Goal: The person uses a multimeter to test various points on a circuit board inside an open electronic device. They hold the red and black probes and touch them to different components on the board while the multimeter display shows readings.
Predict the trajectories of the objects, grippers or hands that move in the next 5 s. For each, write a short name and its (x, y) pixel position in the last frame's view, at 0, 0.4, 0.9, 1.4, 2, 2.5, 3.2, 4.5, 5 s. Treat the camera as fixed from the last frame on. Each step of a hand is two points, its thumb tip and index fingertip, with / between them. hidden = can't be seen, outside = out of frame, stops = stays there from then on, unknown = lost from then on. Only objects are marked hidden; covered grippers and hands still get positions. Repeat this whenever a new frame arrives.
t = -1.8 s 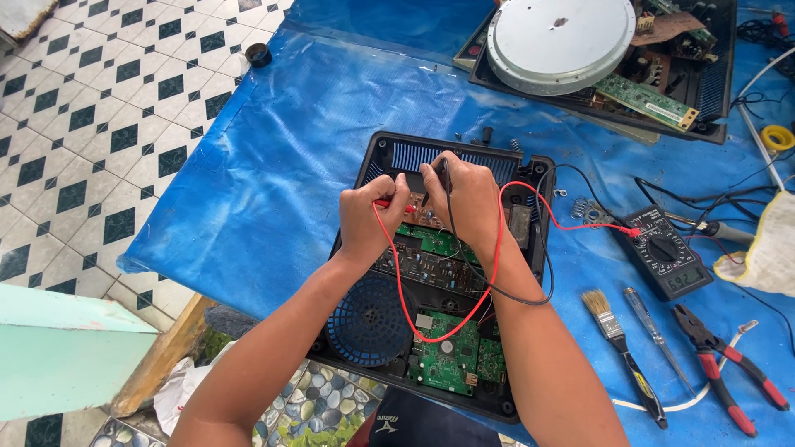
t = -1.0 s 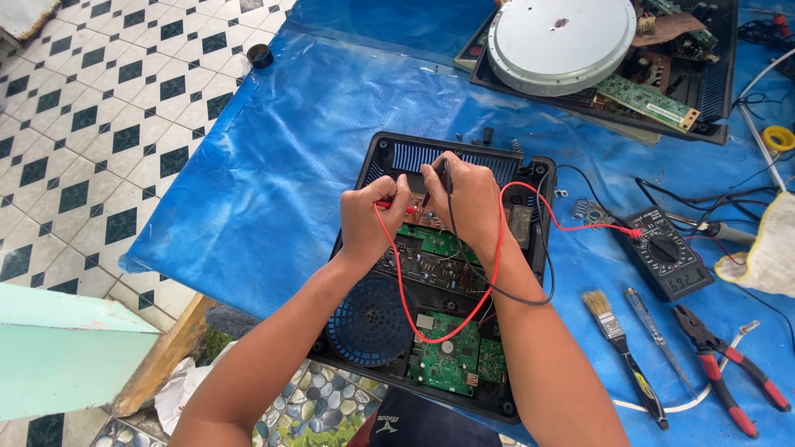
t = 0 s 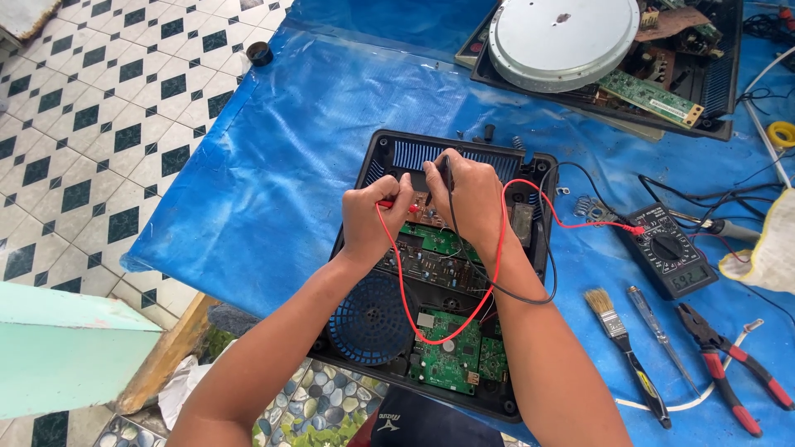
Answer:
right hand: (428, 163)/(433, 178) (427, 164)/(434, 178) (426, 165)/(434, 179) (427, 165)/(435, 178) (429, 163)/(435, 178) (429, 163)/(435, 178) (428, 164)/(436, 182) (419, 169)/(429, 187) (442, 154)/(445, 169)

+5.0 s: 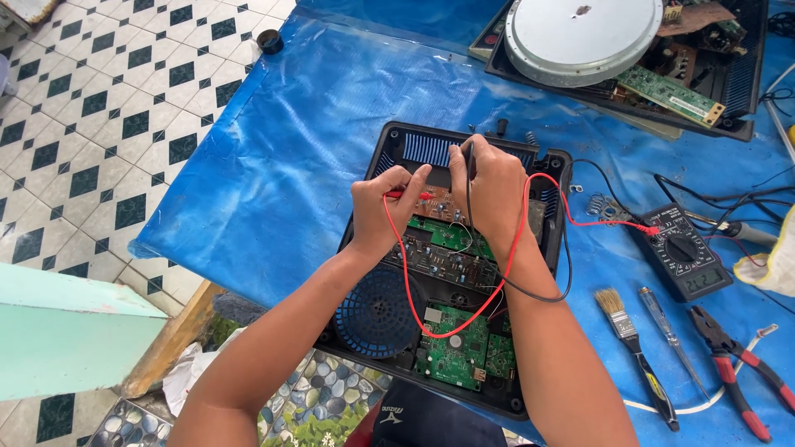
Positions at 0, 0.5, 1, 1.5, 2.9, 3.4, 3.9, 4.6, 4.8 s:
black multimeter probe: (468, 166) (472, 166) (482, 162) (487, 176) (475, 178) stops
left hand: (427, 168)/(415, 201) (433, 168)/(418, 200) (432, 167)/(423, 198) stops
right hand: (455, 147)/(458, 163) (455, 147)/(460, 159) (460, 149)/(464, 154) (469, 159)/(471, 164) (467, 167)/(468, 173) stops

